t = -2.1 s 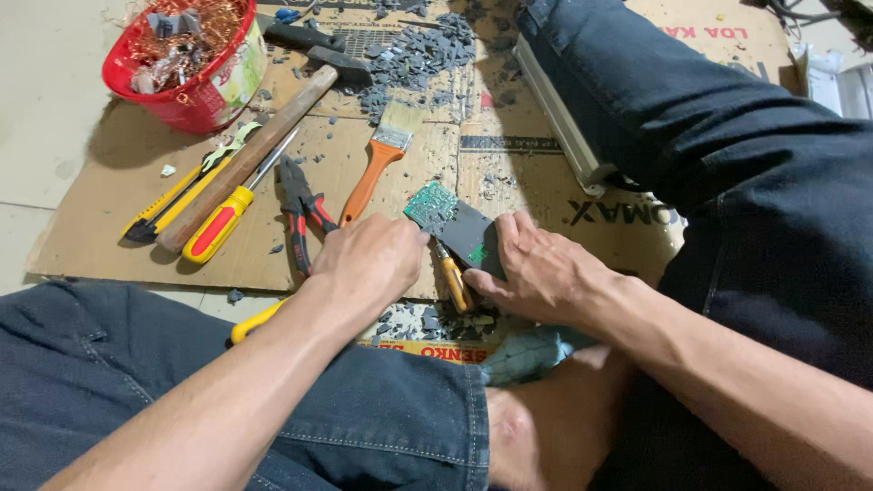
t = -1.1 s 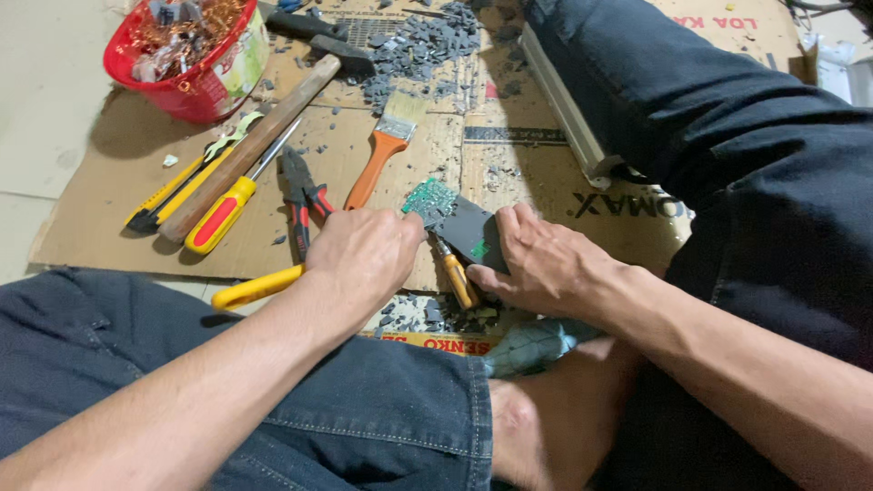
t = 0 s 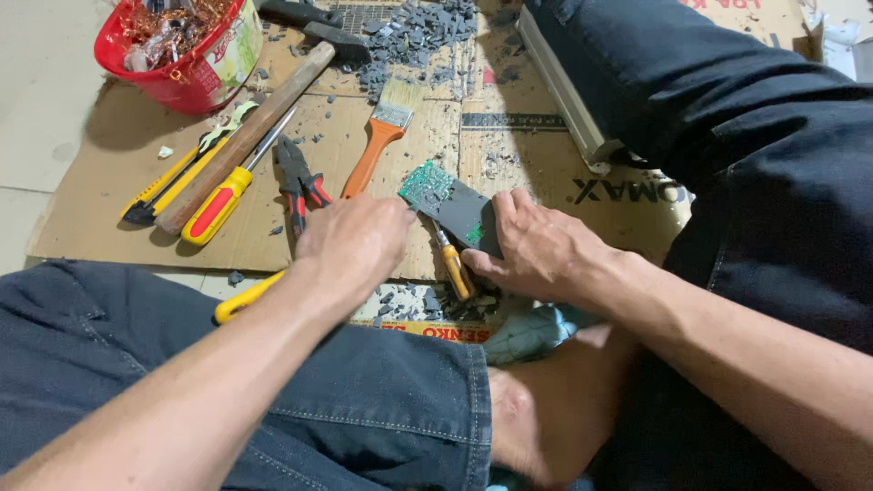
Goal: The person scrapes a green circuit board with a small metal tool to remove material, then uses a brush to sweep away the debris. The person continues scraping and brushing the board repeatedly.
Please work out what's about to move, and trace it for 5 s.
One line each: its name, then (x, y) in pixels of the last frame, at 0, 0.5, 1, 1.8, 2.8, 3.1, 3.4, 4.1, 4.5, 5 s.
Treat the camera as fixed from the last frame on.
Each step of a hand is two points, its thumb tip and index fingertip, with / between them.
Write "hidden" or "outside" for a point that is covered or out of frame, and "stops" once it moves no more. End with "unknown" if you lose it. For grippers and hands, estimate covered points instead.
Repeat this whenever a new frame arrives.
green circuit board with gray coating: (457, 207) (455, 209) (456, 205) (458, 205) (452, 206) (456, 207) (454, 206) (478, 179) (496, 178) (499, 148)
yellow-handled knife: (265, 289) (275, 292) (266, 288) (279, 269) (283, 289) (288, 292) (236, 299) (274, 224) stops
orange-handled paintbrush: (381, 138) (381, 138) (381, 138) (381, 138) (381, 138) (381, 138) (381, 138) (381, 138) (438, 144) (421, 136)
left hand: (398, 234)/(395, 251) (394, 241)/(397, 250) (408, 223)/(400, 245) (413, 212)/(413, 232) (408, 215)/(405, 239) (415, 224)/(413, 242) (400, 211)/(392, 231) (370, 181)/(363, 165) (416, 182)/(415, 202) (407, 184)/(401, 213)
right hand: (464, 248)/(502, 216) (464, 244)/(499, 211) (461, 245)/(499, 214) (463, 249)/(500, 215) (455, 249)/(494, 216) (461, 250)/(499, 214) (461, 251)/(499, 215) (477, 232)/(532, 194) (486, 226)/(534, 181) (492, 206)/(543, 162)

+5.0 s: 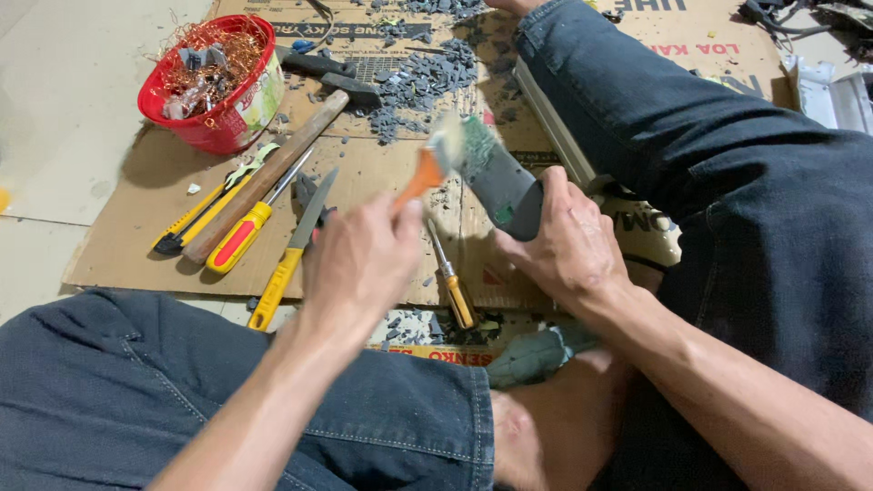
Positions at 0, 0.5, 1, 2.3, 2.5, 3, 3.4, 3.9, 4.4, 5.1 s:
green circuit board with gray coating: (499, 181) (497, 179) (484, 239) (456, 240) (456, 242) (460, 229) (468, 222) (468, 225) (458, 248) (453, 256)
orange-handled paintbrush: (427, 172) (356, 144) (372, 190) stops
small screwdriver with amber handle: (450, 277) (450, 277) (459, 317) hidden hidden hidden hidden hidden (412, 289) (422, 282)
left hand: (414, 215)/(409, 241) (369, 198)/(359, 218) (455, 277)/(426, 232) (421, 292)/(430, 269) (425, 291)/(431, 263) (444, 259)/(445, 247) (447, 254)/(452, 249) (459, 265)/(456, 266) (405, 301)/(420, 275) (404, 321)/(423, 281)
right hand: (493, 234)/(541, 194) (495, 237)/(543, 199) (492, 280)/(525, 241) (460, 268)/(458, 217) (456, 270)/(460, 221) (464, 263)/(486, 229) (489, 244)/(498, 227) (457, 260)/(495, 228) (456, 279)/(466, 228) (454, 271)/(451, 234)

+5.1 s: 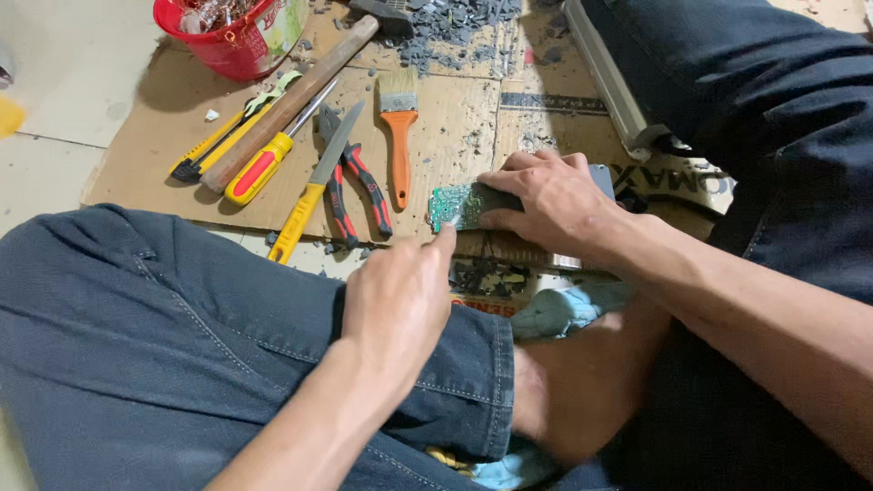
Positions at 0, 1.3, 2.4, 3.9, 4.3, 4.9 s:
left hand: (427, 267)/(449, 228) (457, 230)/(457, 219) (456, 237)/(456, 226) (456, 241)/(460, 217) (458, 244)/(457, 226) (455, 229)/(449, 219)

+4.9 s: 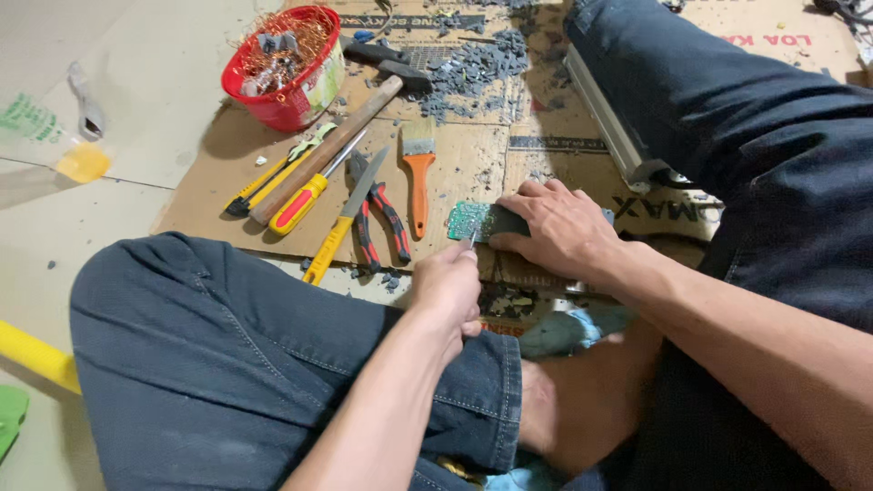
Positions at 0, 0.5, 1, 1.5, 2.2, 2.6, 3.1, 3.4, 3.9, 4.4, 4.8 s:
green circuit board with gray coating: (492, 222) (493, 223) (491, 220) (493, 218) (491, 222) (477, 217) (491, 233) (486, 240) (486, 241) (485, 233) (488, 233)
small screwdriver with amber handle: (473, 239) (480, 234) hidden hidden hidden (460, 232) (457, 246) (463, 252) (466, 257) (469, 254) (472, 250)
left hand: (466, 254)/(463, 247) (478, 272)/(480, 248) (475, 269)/(484, 240) (464, 262)/(476, 238) (446, 265)/(458, 245) (455, 267)/(463, 246) (451, 279)/(457, 250) (452, 277)/(461, 255) (452, 290)/(469, 276) (460, 280)/(466, 268) (451, 290)/(468, 262)
right hand: (491, 240)/(498, 204) (489, 239)/(500, 205) (485, 241)/(500, 204) (489, 234)/(501, 200) (489, 242)/(499, 207) (476, 255)/(476, 240) (494, 258)/(510, 217) (481, 272)/(500, 220) (482, 265)/(496, 225) (484, 250)/(500, 215) (487, 247)/(502, 216)

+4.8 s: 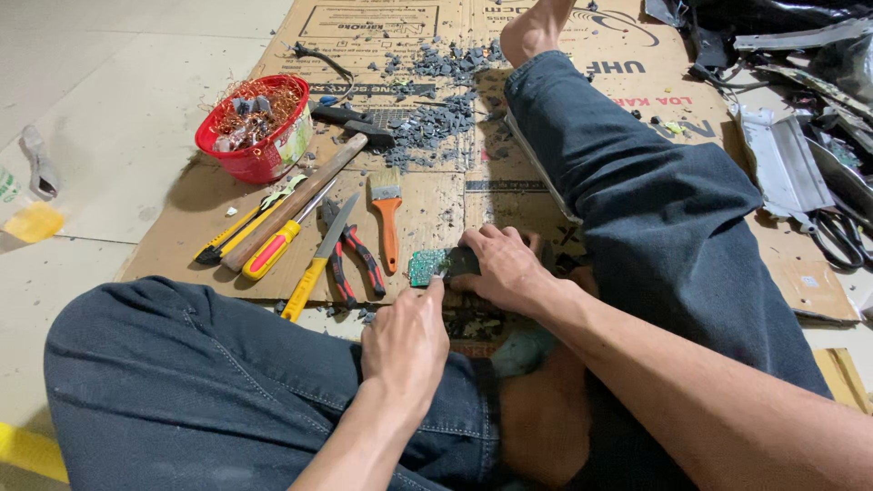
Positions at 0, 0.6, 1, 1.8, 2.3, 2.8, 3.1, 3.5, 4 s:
left hand: (424, 313)/(437, 288) (428, 300)/(437, 288) (433, 311)/(448, 304) (425, 293)/(431, 289) (432, 310)/(445, 300) (417, 292)/(426, 282) (428, 296)/(441, 290) (430, 301)/(444, 291) (430, 312)/(441, 304)
right hand: (452, 277)/(463, 249) (454, 285)/(462, 250) (455, 286)/(463, 250) (452, 286)/(463, 251) (451, 286)/(463, 252) (449, 286)/(462, 252) (459, 268)/(464, 253) (447, 282)/(461, 253) (470, 291)/(475, 243)

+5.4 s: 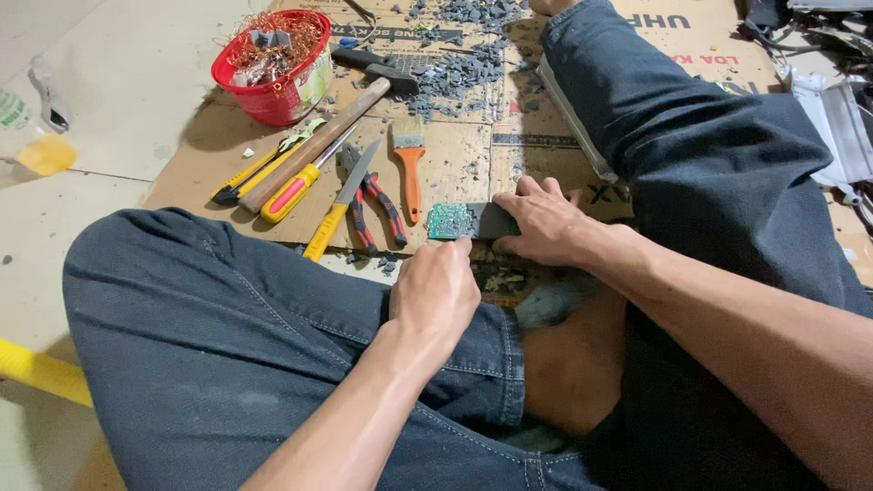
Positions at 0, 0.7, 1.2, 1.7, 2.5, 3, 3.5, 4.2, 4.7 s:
small screwdriver with amber handle: (467, 237) (472, 224) (464, 219) (456, 215) (469, 233) (472, 227) (459, 220) (463, 226) (469, 224)
left hand: (457, 262)/(466, 248) (472, 249)/(468, 236) (464, 241)/(471, 233) (452, 245)/(451, 224) (462, 260)/(469, 252) (476, 256)/(479, 244) (456, 244)/(457, 230) (461, 254)/(462, 235) (469, 253)/(470, 238)
right hand: (499, 246)/(501, 209) (496, 240)/(505, 208) (496, 240)/(504, 206) (479, 208)/(502, 202) (484, 244)/(493, 204) (481, 240)/(496, 209) (468, 217)/(496, 199) (499, 194)/(510, 190) (485, 236)/(504, 205)

